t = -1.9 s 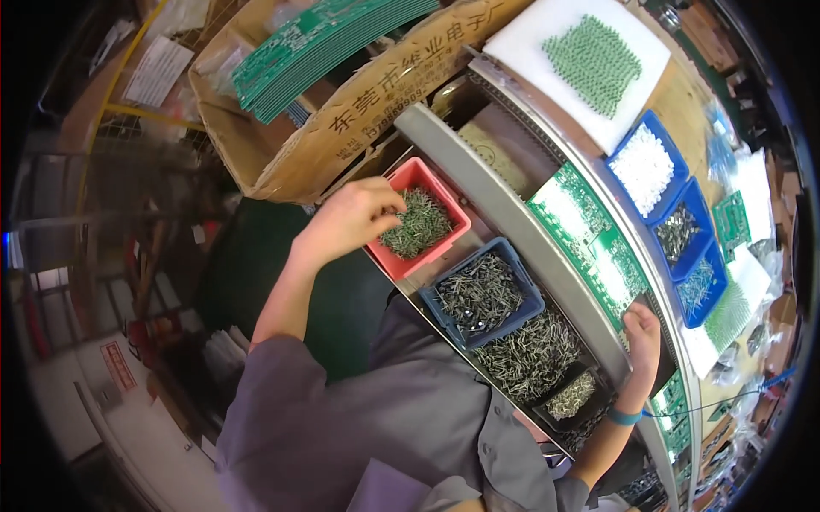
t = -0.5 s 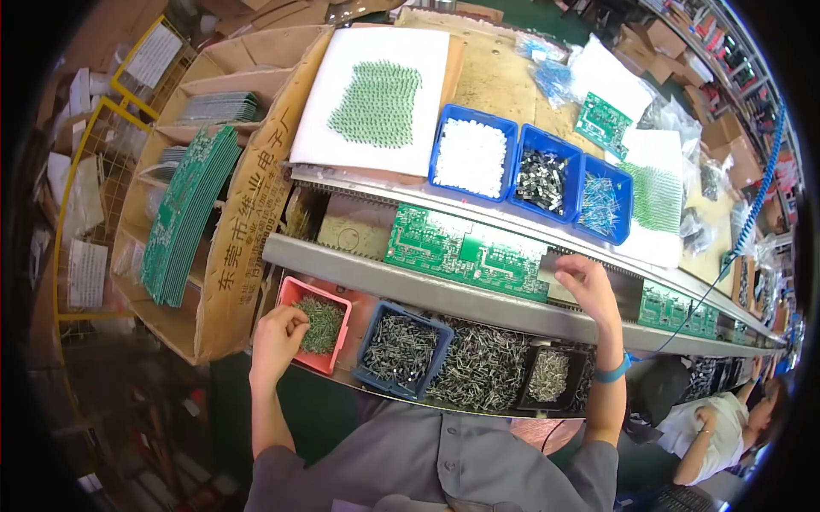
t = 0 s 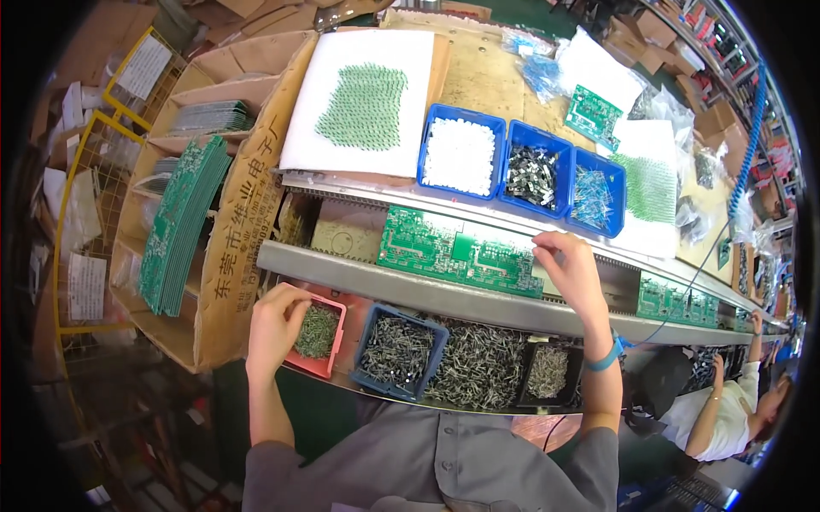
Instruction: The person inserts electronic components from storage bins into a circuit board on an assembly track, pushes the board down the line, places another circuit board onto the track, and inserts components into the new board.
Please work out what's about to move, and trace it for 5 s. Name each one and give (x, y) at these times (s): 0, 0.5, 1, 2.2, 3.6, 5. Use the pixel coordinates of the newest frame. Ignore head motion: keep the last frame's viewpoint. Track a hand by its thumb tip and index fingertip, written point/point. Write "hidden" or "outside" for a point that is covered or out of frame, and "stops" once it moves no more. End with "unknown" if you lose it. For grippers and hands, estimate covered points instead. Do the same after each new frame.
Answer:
green circuit board: (461, 252) (461, 252) (461, 252) (461, 252) (446, 250) (417, 242)
left hand: (306, 302)/(305, 298) (328, 188)/(330, 184) (327, 166)/(329, 159) (460, 276)/(471, 258) (485, 321)/(507, 266) (428, 312)/(440, 250)
right hand: (536, 251)/(536, 242) (598, 237)/(596, 234) (645, 225)/(646, 224) (561, 285)/(562, 278) (639, 244)/(639, 240) (646, 240)/(646, 237)

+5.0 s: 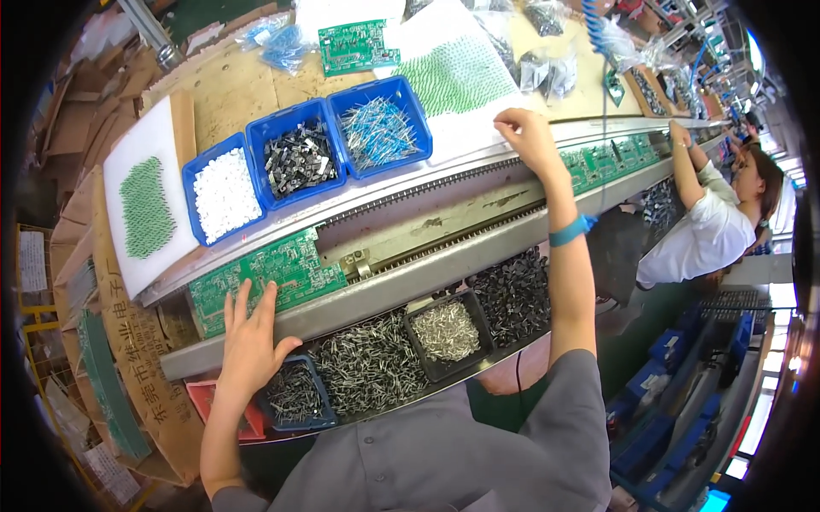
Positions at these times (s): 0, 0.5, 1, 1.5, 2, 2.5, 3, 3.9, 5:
green circuit board: (261, 282) (263, 279) (265, 281) (264, 280) (263, 280) (264, 281) (264, 280) (264, 281) (283, 274)
right hand: (497, 126)/(496, 123) (465, 113)/(466, 118) (495, 109)/(495, 106) (501, 118)/(495, 116) (490, 119)/(487, 115) (500, 117)/(500, 115) (528, 113)/(526, 105) (462, 115)/(462, 113) (387, 247)/(381, 238)

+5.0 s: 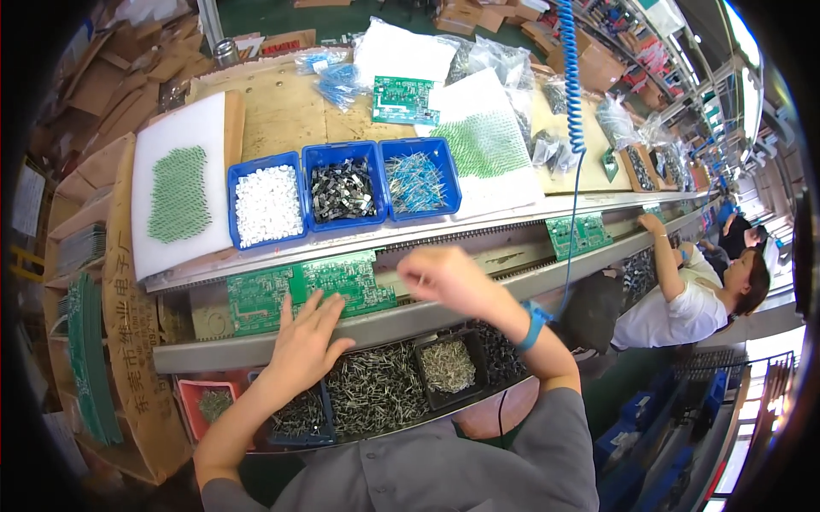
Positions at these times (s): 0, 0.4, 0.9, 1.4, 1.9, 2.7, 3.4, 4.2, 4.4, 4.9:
small green leaded component: (400, 273) (360, 334) (352, 339) (360, 329) (401, 282) hidden hidden hidden hidden hidden
left hand: (350, 345)/(338, 304) (360, 340)/(357, 334) (345, 334)/(351, 340) (357, 331)/(363, 336) (294, 314)/(300, 310) (160, 273)/(162, 268) (186, 236)/(183, 228) (227, 266)/(224, 262) (282, 288)/(278, 283) (305, 304)/(302, 298)
right hand: (410, 282)/(407, 274) (371, 347)/(370, 337) (363, 347)/(355, 333) (368, 332)/(362, 326) (405, 281)/(405, 277) (407, 282)/(405, 279) (404, 277)/(404, 270) (322, 224)/(321, 219) (305, 212)/(304, 212) (298, 208)/(296, 211)

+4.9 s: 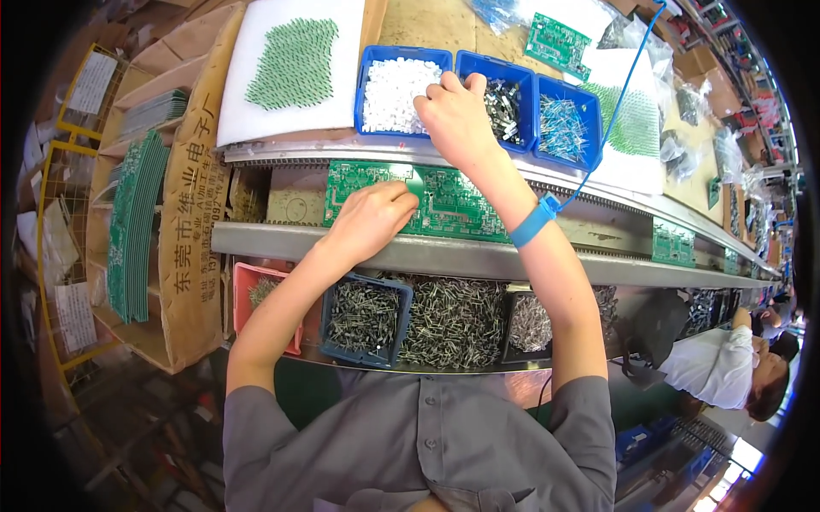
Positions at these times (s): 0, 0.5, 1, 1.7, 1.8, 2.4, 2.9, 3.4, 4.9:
small white connector: hidden hidden (436, 114) (476, 187) (475, 182) (448, 177) hidden hidden hidden
small white connector: hidden hidden hidden hidden hidden hidden hidden (415, 110) (373, 177)
left hand: (411, 213)/(410, 205) (413, 211)/(405, 209) (414, 215)/(412, 209) (405, 116)/(405, 115) (408, 115)/(408, 113) (426, 112)/(431, 109) (428, 109)/(428, 106) (408, 121)/(410, 111) (367, 178)/(371, 175)
right hand: (432, 112)/(430, 115) (432, 110)/(431, 113) (445, 120)/(437, 115) (481, 189)/(481, 181) (480, 186)/(482, 181) (456, 180)/(450, 175) (442, 185)/(434, 183) (441, 195)/(437, 191) (488, 124)/(488, 122)

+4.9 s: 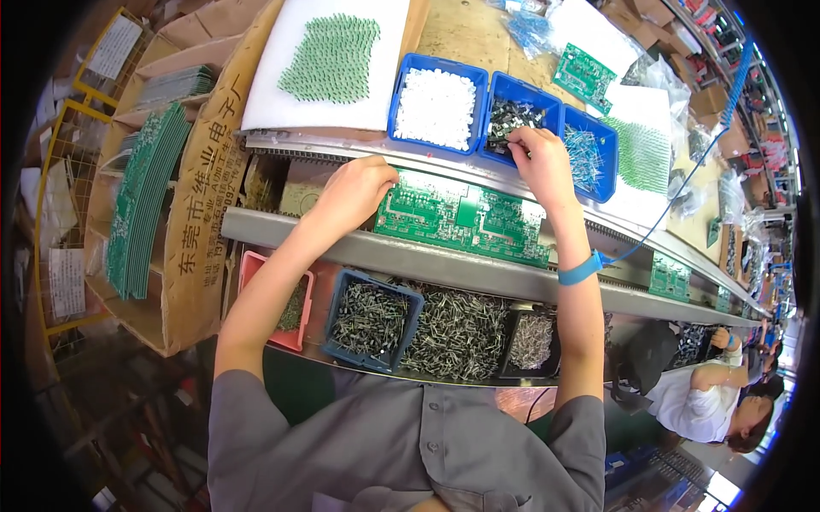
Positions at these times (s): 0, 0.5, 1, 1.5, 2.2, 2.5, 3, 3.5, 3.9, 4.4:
small black capacitor: (511, 141) (522, 144) (532, 150) (525, 208) (488, 202) stops
small black capacitor: hidden hidden hidden hidden hidden (531, 113) (444, 149) (387, 158) (384, 166) (391, 178)
left hand: (389, 183)/(393, 180) (389, 185)/(394, 178) (389, 191)/(395, 183) (498, 138)/(503, 133) (510, 120)/(512, 120) (513, 122)/(515, 119) (436, 150)/(440, 141) (377, 162)/(380, 154) (373, 168)/(378, 160) (383, 178)/(387, 171)
right hand: (512, 145)/(512, 144) (523, 147)/(524, 143) (536, 161)/(532, 143) (526, 208)/(527, 202) (493, 204)/(492, 200) stops

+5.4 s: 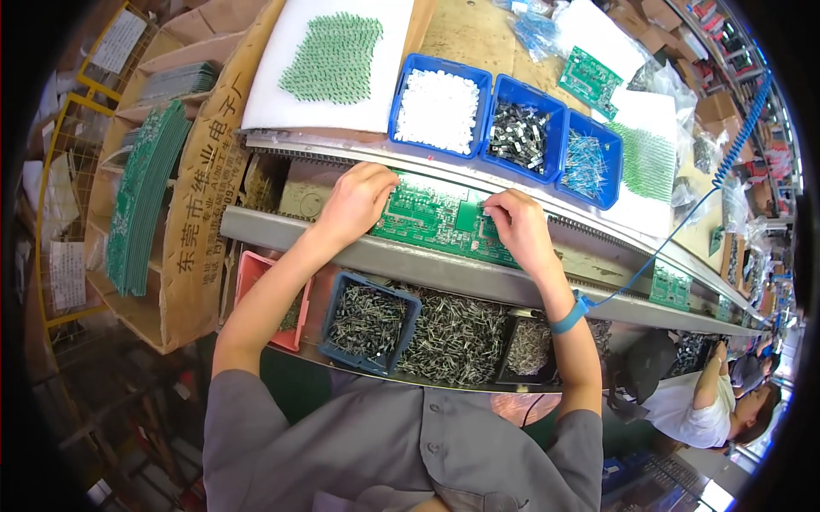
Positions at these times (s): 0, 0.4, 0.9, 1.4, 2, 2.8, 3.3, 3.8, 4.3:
small blue leaded component: hidden hidden hidden (586, 146) (551, 190) (510, 214) (500, 199) (493, 201) (489, 204)
small blue leaded component: hidden hidden hidden hidden hidden (441, 213) (408, 177) (401, 174) (396, 169)
left hand: (391, 186)/(393, 179) (384, 186)/(387, 182) (383, 186)/(388, 182) (384, 187)/(392, 178) (458, 222)/(463, 188) (437, 220)/(439, 213) (399, 183)/(404, 169) (390, 177)/(398, 164) (386, 171)/(390, 163)
right hand: (492, 208)/(490, 207) (482, 210)/(482, 209) (551, 178)/(550, 174) (584, 149)/(584, 146) (557, 188)/(550, 183) (512, 218)/(509, 206) (504, 203)/(501, 194) (498, 202)/(496, 194) (499, 205)/(495, 198)

